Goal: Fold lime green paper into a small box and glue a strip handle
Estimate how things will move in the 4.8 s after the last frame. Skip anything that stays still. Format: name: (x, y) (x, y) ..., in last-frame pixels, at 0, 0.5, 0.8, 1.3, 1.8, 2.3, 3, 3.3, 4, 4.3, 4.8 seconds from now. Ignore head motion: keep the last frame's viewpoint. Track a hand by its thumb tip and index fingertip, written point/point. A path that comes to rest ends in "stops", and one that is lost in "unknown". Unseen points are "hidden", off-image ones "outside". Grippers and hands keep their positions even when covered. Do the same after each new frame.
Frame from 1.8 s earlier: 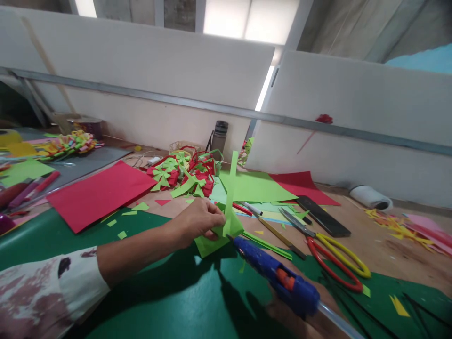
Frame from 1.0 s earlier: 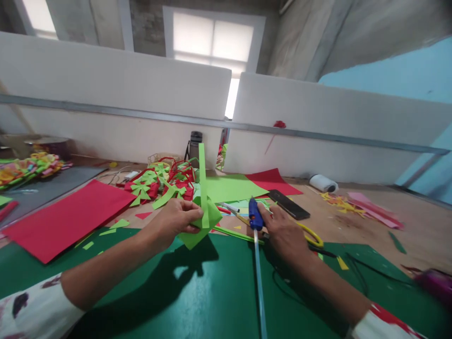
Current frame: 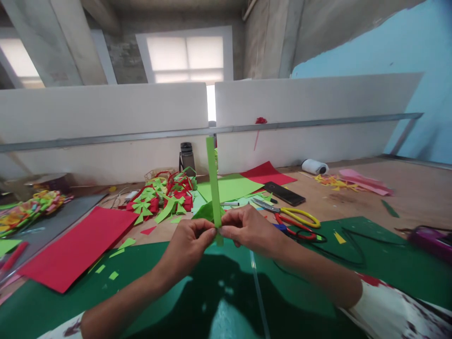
lime green folded paper box: (206, 216) (215, 219) (219, 224) (218, 231) (220, 230) (220, 228) (221, 229) (218, 228) stops
lime green paper strip: (214, 190) (276, 166) (285, 172) (282, 171) (276, 172) (281, 170) (277, 175) (273, 177) (266, 173) stops
left hand: (220, 231)/(218, 241) (215, 232)/(201, 228) (220, 236)/(212, 223) (220, 235)/(208, 230) (221, 236)/(210, 231) (222, 238)/(212, 232) (224, 237)/(222, 229) (225, 233)/(226, 225) (226, 232)/(228, 229) stops
right hand: (221, 231)/(220, 236) (241, 210)/(237, 212) (237, 213)/(233, 211) (238, 212)/(234, 212) (238, 214)/(233, 216) (239, 214)/(239, 221) (234, 216)/(231, 221) (230, 215)/(227, 220) (227, 214)/(227, 223) (227, 214)/(226, 221) (226, 216)/(227, 225)

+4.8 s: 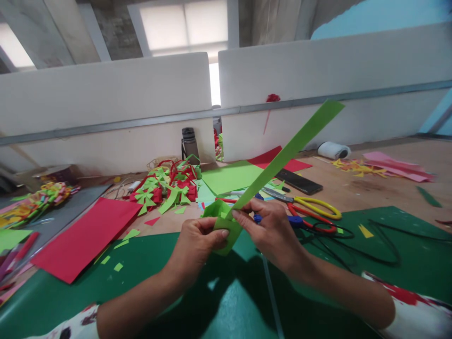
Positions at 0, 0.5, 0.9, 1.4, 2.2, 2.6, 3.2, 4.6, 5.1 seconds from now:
lime green paper strip: (282, 159) (282, 161) (273, 160) (276, 164) (275, 163) (285, 167) (317, 220) (223, 278) (220, 292)
left hand: (234, 233)/(235, 227) (232, 225)/(235, 224) (232, 227)/(236, 225) (231, 226)/(236, 226) (233, 226)/(232, 231) (233, 223)/(230, 230) (226, 220)/(225, 236) (225, 216)/(225, 226) (219, 215)/(219, 224)
right hand: (233, 210)/(235, 222) (232, 211)/(234, 222) (232, 210)/(231, 220) (232, 212)/(233, 221) (232, 213)/(237, 225) (230, 213)/(229, 220) (231, 218)/(231, 228) (236, 244)/(220, 236) (232, 266)/(217, 255)

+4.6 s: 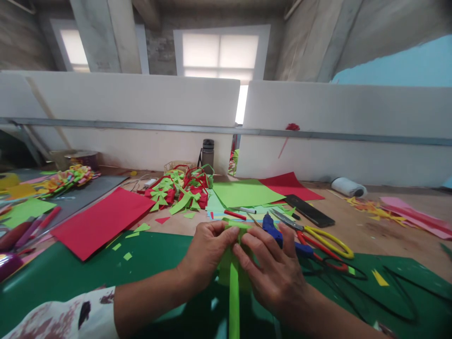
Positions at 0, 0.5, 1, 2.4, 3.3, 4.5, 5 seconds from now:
lime green folded paper box: (234, 241) (234, 242) (239, 242) (237, 243) (227, 226) (236, 216) (237, 222)
lime green paper strip: (234, 287) (231, 300) (247, 299) (236, 301) (234, 280) (248, 265) (248, 271)
left hand: (244, 228)/(240, 238) (237, 226)/(235, 234) (233, 221)/(236, 233) (237, 223)/(234, 237) (228, 208)/(224, 204) (233, 197)/(226, 191) (235, 201)/(229, 195)
right hand: (250, 257)/(234, 246) (244, 277)/(229, 264) (251, 274)/(234, 258) (242, 281)/(228, 264) (248, 261)/(240, 262) (240, 255)/(239, 243) (237, 254)/(232, 252)

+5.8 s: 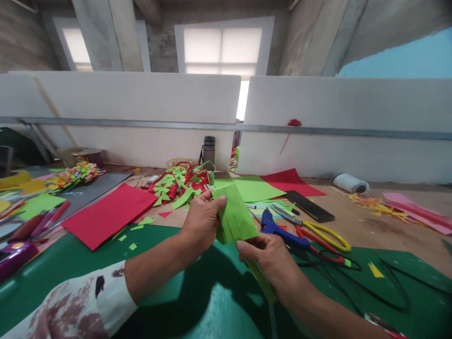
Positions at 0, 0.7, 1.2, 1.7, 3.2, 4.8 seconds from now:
lime green folded paper box: (234, 215) (235, 217) (238, 212) (237, 207) (249, 196) (222, 204)
lime green paper strip: (253, 266) (252, 264) (257, 258) (260, 259) (272, 226) (212, 250)
scissors with red and yellow handles: (314, 234) (314, 234) (314, 234) (314, 234) (317, 235) (280, 256)
left hand: (233, 196)/(228, 190) (226, 194)/(228, 195) (243, 217)/(237, 218) (247, 228)/(241, 229) (261, 209)/(250, 209) (217, 217)/(207, 212)
right hand: (234, 245)/(242, 256) (235, 242)/(240, 254) (239, 238)/(241, 242) (240, 235)/(236, 235) (309, 230)/(306, 224) (289, 285)/(269, 261)

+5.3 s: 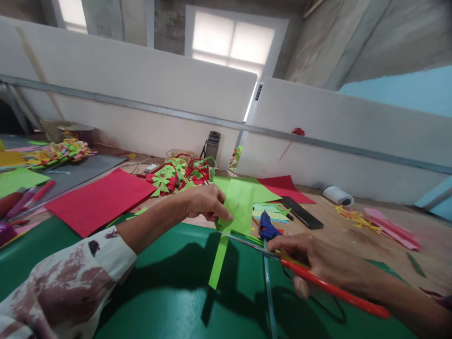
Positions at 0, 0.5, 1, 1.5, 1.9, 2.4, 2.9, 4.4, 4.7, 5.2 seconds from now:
lime green folded paper box: (237, 206) (238, 208) (238, 210) (223, 169) (246, 183) (242, 189) (247, 199) (242, 242) stops
lime green paper strip: (220, 254) (220, 257) (220, 256) (193, 290) stops
scissors with red and yellow handles: (291, 263) (289, 262) (288, 263) (273, 249) (219, 239) (224, 255) stops
left hand: (231, 221)/(221, 214) (233, 224)/(220, 214) (231, 224)/(221, 216) (224, 187)/(219, 185) (254, 200)/(236, 198) (251, 201)/(235, 200) (257, 216)/(236, 211) (234, 219)/(256, 223) (235, 220)/(255, 222) (238, 221)/(255, 224)
right hand: (289, 290)/(272, 264) (284, 292)/(270, 264) (285, 294)/(268, 263) (262, 259)/(253, 240) (210, 232)/(213, 226) (257, 209)/(259, 195) (266, 217)/(254, 217) (267, 230)/(256, 224) (267, 224)/(257, 227) (266, 224)/(257, 228)

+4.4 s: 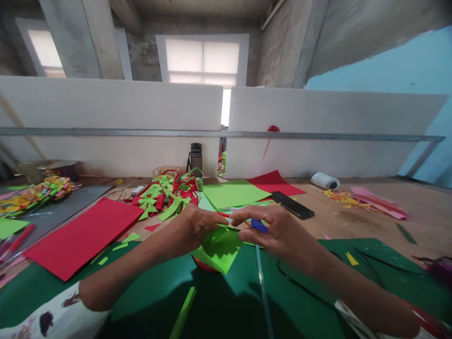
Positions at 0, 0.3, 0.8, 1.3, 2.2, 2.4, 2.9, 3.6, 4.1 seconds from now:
left hand: (212, 227)/(234, 226) (213, 228)/(234, 226) (216, 229)/(234, 228) (221, 233)/(224, 246) (218, 233)/(219, 246) (218, 232)/(219, 247) (217, 232)/(230, 236) (222, 229)/(231, 233) (225, 226)/(229, 240)
right hand: (239, 232)/(228, 228) (239, 226)/(233, 230) (239, 226)/(233, 232) (239, 220)/(238, 232) (237, 230)/(235, 241) (235, 228)/(236, 241) (236, 224)/(230, 231) (242, 225)/(231, 232) (235, 224)/(234, 234)

